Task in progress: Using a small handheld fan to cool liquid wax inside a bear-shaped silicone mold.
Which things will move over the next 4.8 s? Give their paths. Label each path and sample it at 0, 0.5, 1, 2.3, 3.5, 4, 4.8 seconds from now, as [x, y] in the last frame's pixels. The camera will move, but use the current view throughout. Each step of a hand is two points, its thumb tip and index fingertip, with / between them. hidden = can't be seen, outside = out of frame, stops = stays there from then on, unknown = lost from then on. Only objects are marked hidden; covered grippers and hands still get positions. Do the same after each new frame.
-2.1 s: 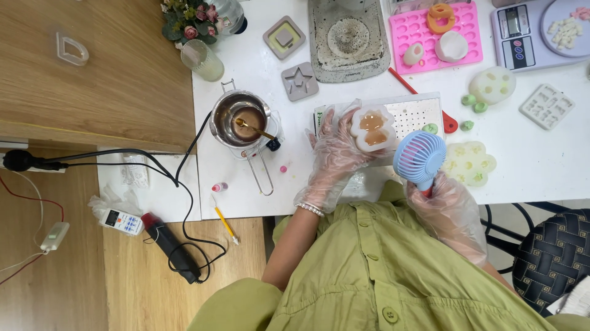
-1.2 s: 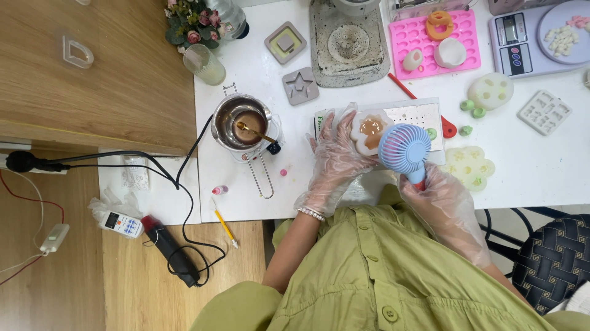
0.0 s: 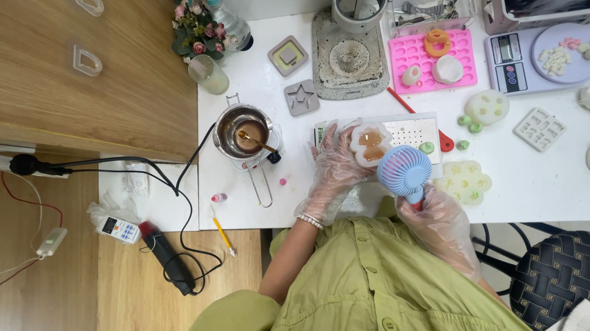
small blue handheld fan: [406, 175] [410, 158] [409, 140] [396, 130] [383, 125] [360, 181] [367, 177]
left hand: [383, 173]/[354, 125] [384, 173]/[355, 124] [389, 177]/[355, 122] [383, 175]/[354, 127] [377, 171]/[351, 125] [374, 167]/[354, 123] [375, 163]/[353, 121]
right hand: [397, 201]/[403, 197] [400, 186]/[408, 184] [403, 170]/[413, 173] [399, 163]/[406, 165] [382, 163]/[395, 160] [363, 210]/[370, 195] [352, 202]/[367, 192]

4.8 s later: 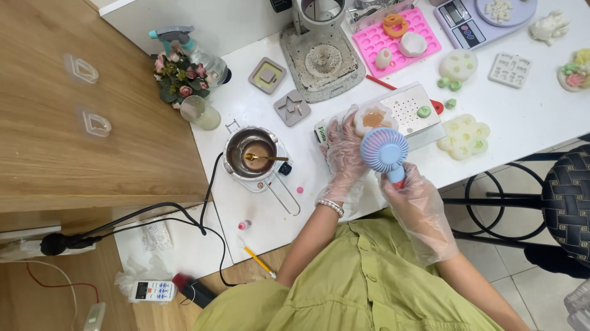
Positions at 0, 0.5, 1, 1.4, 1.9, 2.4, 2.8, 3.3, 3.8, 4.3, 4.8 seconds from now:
small blue handheld fan: [386, 154] [408, 124] [402, 107] [401, 102] [398, 102] [391, 109] [387, 131] [387, 152] [406, 143] [427, 126] [402, 145]
left hand: [386, 143]/[353, 112] [394, 148]/[353, 112] [400, 144]/[355, 108] [405, 146]/[359, 109] [398, 146]/[358, 113] [396, 148]/[356, 114] [392, 150]/[357, 114] [384, 144]/[355, 112] [388, 143]/[354, 112] [396, 147]/[354, 114] [391, 149]/[351, 115]
right hand: [380, 182]/[391, 169] [404, 149]/[410, 144] [413, 132]/[411, 130] [414, 127]/[410, 123] [408, 127]/[408, 127] [405, 137]/[406, 131] [405, 156]/[407, 149] [412, 174]/[405, 156] [423, 172]/[418, 160] [428, 154]/[438, 151] [417, 170]/[412, 157]

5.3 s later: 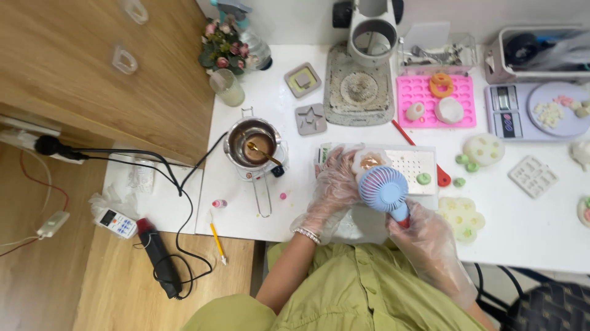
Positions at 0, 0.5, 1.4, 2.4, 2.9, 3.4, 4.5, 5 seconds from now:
small blue handheld fan: [386, 192] [376, 193] [372, 184] [405, 161] [415, 173] [382, 202] [372, 199] [383, 165]
left hand: [372, 192]/[357, 147] [371, 190]/[355, 148] [372, 198]/[356, 150] [387, 198]/[358, 150] [385, 199]/[358, 151] [379, 188]/[358, 150] [373, 190]/[357, 149] [379, 198]/[355, 149]
right hand: [389, 222]/[387, 209] [386, 223]/[388, 211] [376, 214]/[379, 198] [406, 187]/[409, 189] [411, 205]/[414, 201] [392, 234]/[394, 220] [382, 230]/[386, 208] [385, 194]/[389, 190]

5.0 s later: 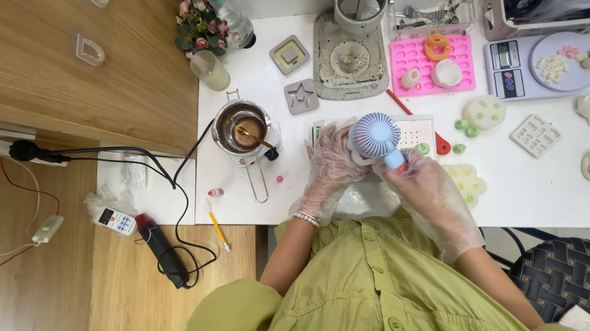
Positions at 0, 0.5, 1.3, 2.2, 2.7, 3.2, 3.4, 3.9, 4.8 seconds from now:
small blue handheld fan: [379, 140] [392, 140] [376, 177] [373, 146] [385, 139] [404, 132] [400, 131] [403, 122] [374, 184]
left hand: [376, 174]/[349, 124] [383, 172]/[351, 124] [370, 158]/[351, 124] [373, 170]/[354, 126] [379, 172]/[353, 125] [378, 172]/[347, 123] [378, 171]/[347, 123] [377, 171]/[347, 123] [357, 154]/[351, 126]
right hand: [382, 170]/[386, 165] [389, 168]/[401, 164] [389, 207]/[389, 187] [375, 177]/[383, 176] [379, 167]/[388, 167] [399, 162]/[408, 159] [399, 162]/[409, 157] [404, 152]/[409, 150] [390, 211]/[386, 199]

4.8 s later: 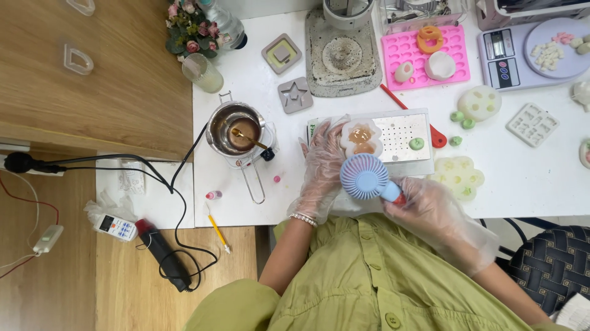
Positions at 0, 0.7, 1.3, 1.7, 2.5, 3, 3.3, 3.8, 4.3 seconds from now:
small blue handheld fan: [369, 179] [362, 182] [363, 182] [364, 175] [380, 145] [393, 122] [393, 116] [385, 118] [391, 117]
left hand: [351, 150]/[343, 123] [352, 152]/[345, 121] [360, 154]/[348, 120] [366, 156]/[348, 121] [375, 178]/[333, 121] [381, 181]/[337, 120] [371, 160]/[345, 122] [372, 163]/[346, 125] [370, 165]/[346, 125]
right hand: [386, 206]/[381, 194] [380, 203]/[384, 190] [377, 202]/[381, 192] [379, 198]/[382, 183] [383, 178]/[383, 169] [400, 156]/[404, 147] [401, 144]/[405, 136] [398, 146]/[402, 134] [405, 146]/[407, 136]

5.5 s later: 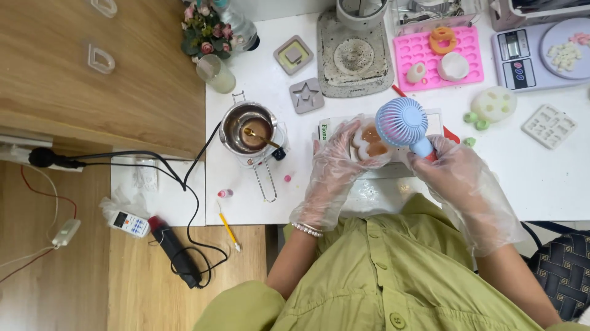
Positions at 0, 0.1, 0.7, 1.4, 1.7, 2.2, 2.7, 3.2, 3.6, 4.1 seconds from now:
small blue handheld fan: [406, 126] [404, 125] [410, 129] [410, 120] [409, 133] [403, 146] [413, 144] [409, 143] [404, 148] [403, 146]
left hand: [381, 165]/[357, 120] [381, 164]/[357, 120] [384, 164]/[359, 117] [395, 164]/[360, 109] [396, 162]/[354, 108] [390, 166]/[366, 117] [396, 179]/[366, 112] [397, 171]/[366, 109] [393, 167]/[366, 115] [390, 164]/[365, 114]
right hand: [409, 161]/[415, 155] [407, 158]/[412, 153] [410, 158]/[413, 159] [407, 152]/[413, 149] [404, 164]/[411, 166] [398, 176]/[402, 168] [404, 172]/[410, 172] [405, 174]/[407, 169] [404, 181]/[403, 174] [402, 180]/[405, 172]

